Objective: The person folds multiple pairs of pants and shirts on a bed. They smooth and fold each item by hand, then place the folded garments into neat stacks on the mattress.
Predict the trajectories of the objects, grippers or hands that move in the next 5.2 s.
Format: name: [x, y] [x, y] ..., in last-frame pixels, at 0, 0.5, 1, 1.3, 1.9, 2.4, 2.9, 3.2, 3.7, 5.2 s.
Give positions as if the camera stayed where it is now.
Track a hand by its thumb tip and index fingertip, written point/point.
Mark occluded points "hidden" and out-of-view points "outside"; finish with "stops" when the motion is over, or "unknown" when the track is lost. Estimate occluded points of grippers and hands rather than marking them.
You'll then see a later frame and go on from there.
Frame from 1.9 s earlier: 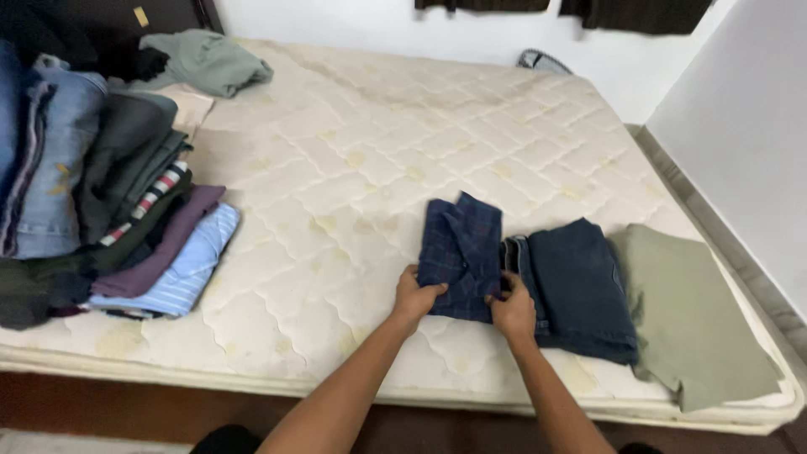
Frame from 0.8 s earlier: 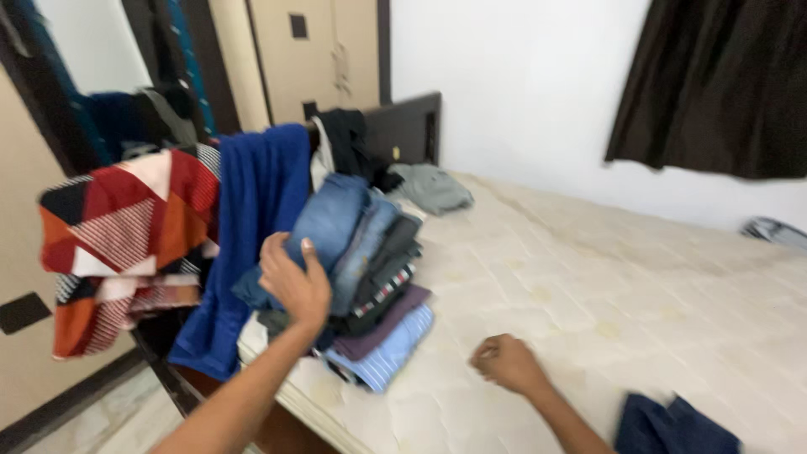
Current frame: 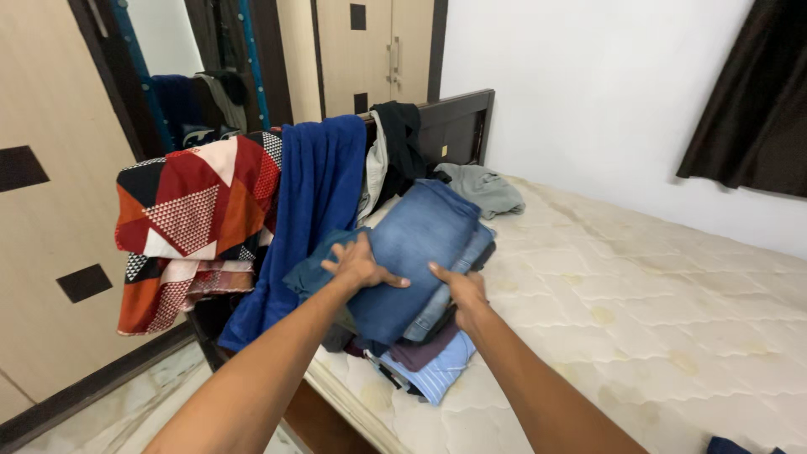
medium blue jeans: [414, 252] [412, 254] [423, 252] [442, 261] [561, 377] outside outside outside outside hidden
light blue faded jeans: [454, 275] [454, 275] [454, 275] [454, 275] [454, 275] [454, 275] [454, 275] [454, 275] [454, 275] [421, 262]
left hand: [406, 285]/[362, 236] [401, 274]/[364, 230] [403, 274]/[378, 233] [428, 279]/[402, 240] [555, 403]/[531, 352] outside outside outside outside [398, 287]/[347, 235]
right hand: [428, 264]/[438, 265] [418, 265]/[447, 258] [419, 265]/[469, 257] [451, 258]/[466, 241] [572, 360]/[549, 352] outside outside outside outside [427, 274]/[437, 269]

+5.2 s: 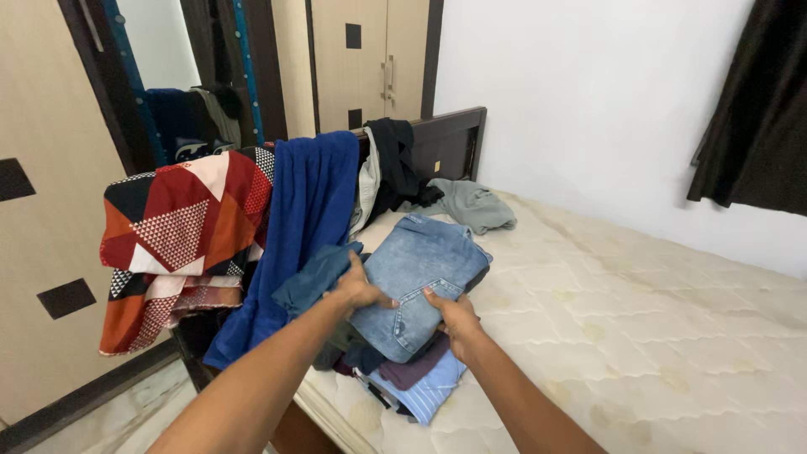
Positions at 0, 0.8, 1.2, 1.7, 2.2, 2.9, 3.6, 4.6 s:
light blue faded jeans: [419, 280] [440, 313] [564, 420] outside outside outside stops
charcoal drawstring garment: [457, 266] [457, 266] [457, 266] [457, 266] [457, 266] [457, 266] [428, 270] [505, 313]
left hand: [396, 305]/[346, 253] [421, 338]/[390, 269] [535, 431]/[508, 369] outside outside outside/[638, 423] [384, 301]/[357, 278] [449, 283]/[441, 295]
right hand: [425, 291]/[435, 287] [462, 332]/[470, 302] [598, 420]/[587, 387] outside outside outside [435, 292]/[449, 281] [524, 327]/[541, 309]

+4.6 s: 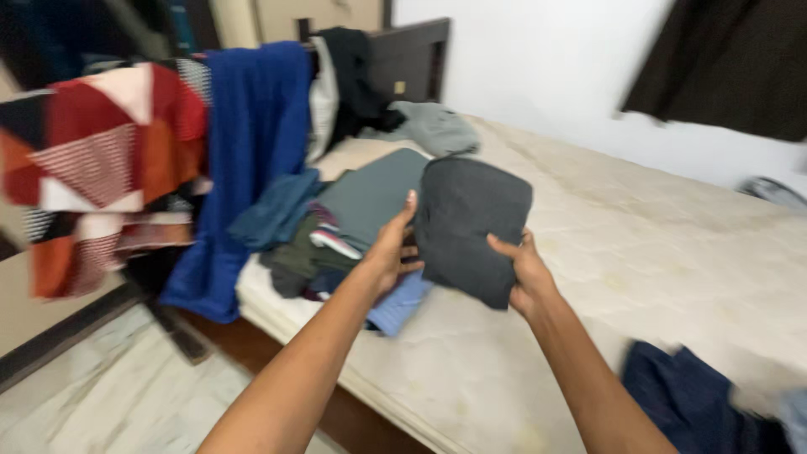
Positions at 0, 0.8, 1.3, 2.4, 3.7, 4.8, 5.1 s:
charcoal drawstring garment: [469, 230] [642, 364] outside [551, 362] [554, 349] stops
gray-green trousers: [372, 195] [372, 195] [372, 195] [372, 195] [393, 200] [666, 453] outside
left hand: [415, 198]/[407, 213] [572, 309]/[639, 337] [614, 437]/[622, 445] [518, 373]/[503, 335] [367, 217]/[340, 192] [616, 400]/[626, 413] outside
right hand: [489, 238]/[504, 221] [666, 373]/[664, 325] [687, 444]/[636, 444] [553, 377]/[549, 352] [402, 209]/[409, 204] outside/[652, 434] outside

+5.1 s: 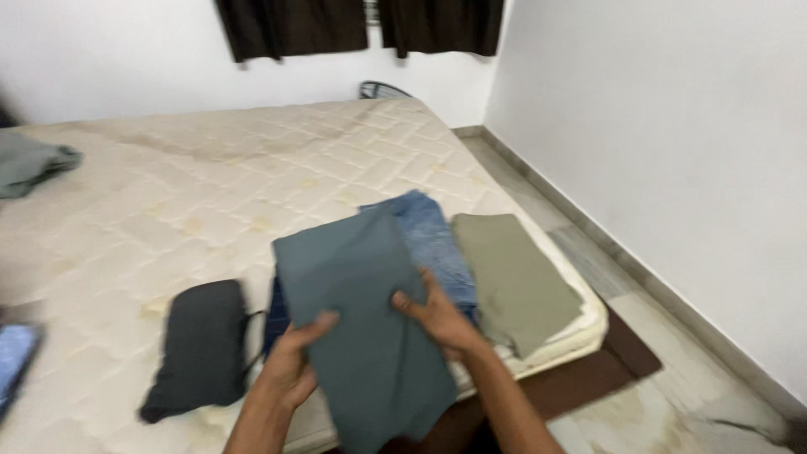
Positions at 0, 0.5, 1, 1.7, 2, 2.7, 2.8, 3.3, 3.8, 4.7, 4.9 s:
gray-green trousers: [363, 322] [528, 250] [501, 266] [512, 278] stops
purple plaid shirt: outside outside outside outside outside outside outside outside outside [123, 373] [222, 334]
left hand: [330, 313]/[341, 295] [511, 242]/[481, 192] [491, 304]/[485, 276] [446, 228]/[452, 214] [208, 253]/[210, 245] outside outside outside outside [99, 387]/[106, 369] [207, 343]/[207, 323]
right hand: [395, 298]/[419, 271] [528, 244]/[541, 205] [495, 299]/[483, 271] [455, 209]/[444, 210] [210, 239]/[193, 243] outside outside outside outside [169, 363]/[188, 321] [267, 323]/[287, 283]

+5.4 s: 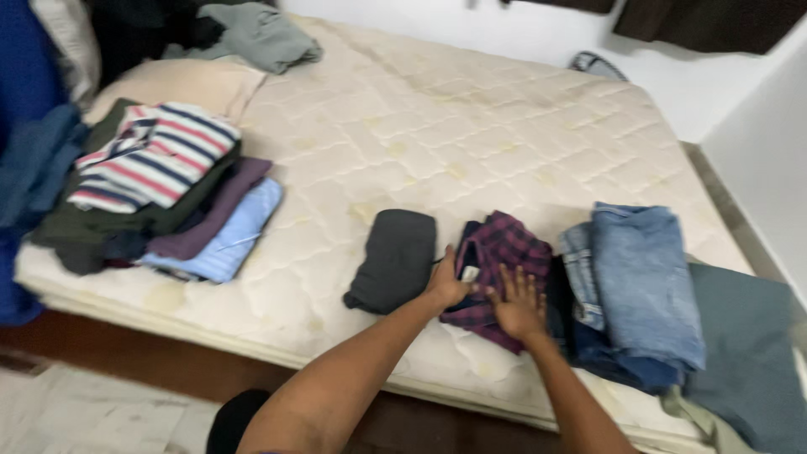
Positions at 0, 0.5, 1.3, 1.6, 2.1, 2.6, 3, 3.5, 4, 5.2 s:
purple plaid shirt: [501, 277] [475, 330] stops
teal shirt: [38, 164] [38, 164] [38, 164] [11, 161] outside outside [325, 222] [499, 267] [494, 268] [429, 197]
striped polo shirt: [154, 156] [154, 156] [154, 156] [154, 156] [154, 156] [154, 156] [154, 156] [154, 156] [154, 156] [116, 142]
left hand: [475, 284]/[445, 241] [137, 181]/[122, 177] [21, 192]/outside [33, 194]/outside outside outside [314, 240]/[304, 221] [483, 278]/[449, 244] [464, 240]/[425, 222] [133, 181]/[112, 153]
right hand: [486, 291]/[503, 265] [449, 268]/[449, 249] [13, 125]/[28, 145] [18, 148]/[51, 163] [67, 156]/[82, 175] [43, 117]/[33, 146] [348, 206]/[358, 194] [504, 280]/[532, 246] [479, 296]/[495, 263] [194, 171]/[189, 186]

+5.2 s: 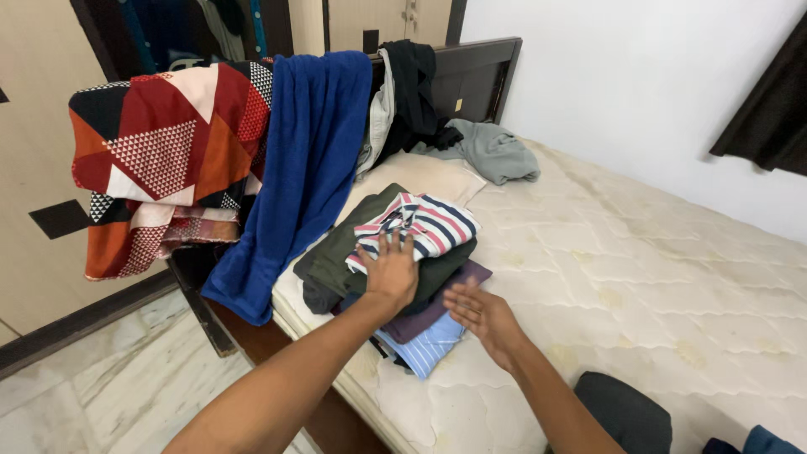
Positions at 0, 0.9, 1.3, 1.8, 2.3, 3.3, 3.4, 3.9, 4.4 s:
striped polo shirt: [416, 231] outside outside outside outside outside outside outside hidden
dark green shirt: [422, 271] [422, 271] [422, 271] [422, 271] [422, 271] [421, 255] [447, 282] [568, 402] outside
left hand: [413, 265]/[407, 236] [683, 427]/[612, 393] outside outside/[696, 449] [438, 300]/[411, 253] [440, 303]/[437, 262] [470, 334]/[461, 288] [557, 380]/[468, 320] outside/[752, 451]
right hand: [474, 281]/[454, 286] outside/[734, 450] outside outside [580, 381]/[594, 364] [512, 319]/[471, 304] [521, 327]/[473, 309] [654, 416]/[579, 374] outside

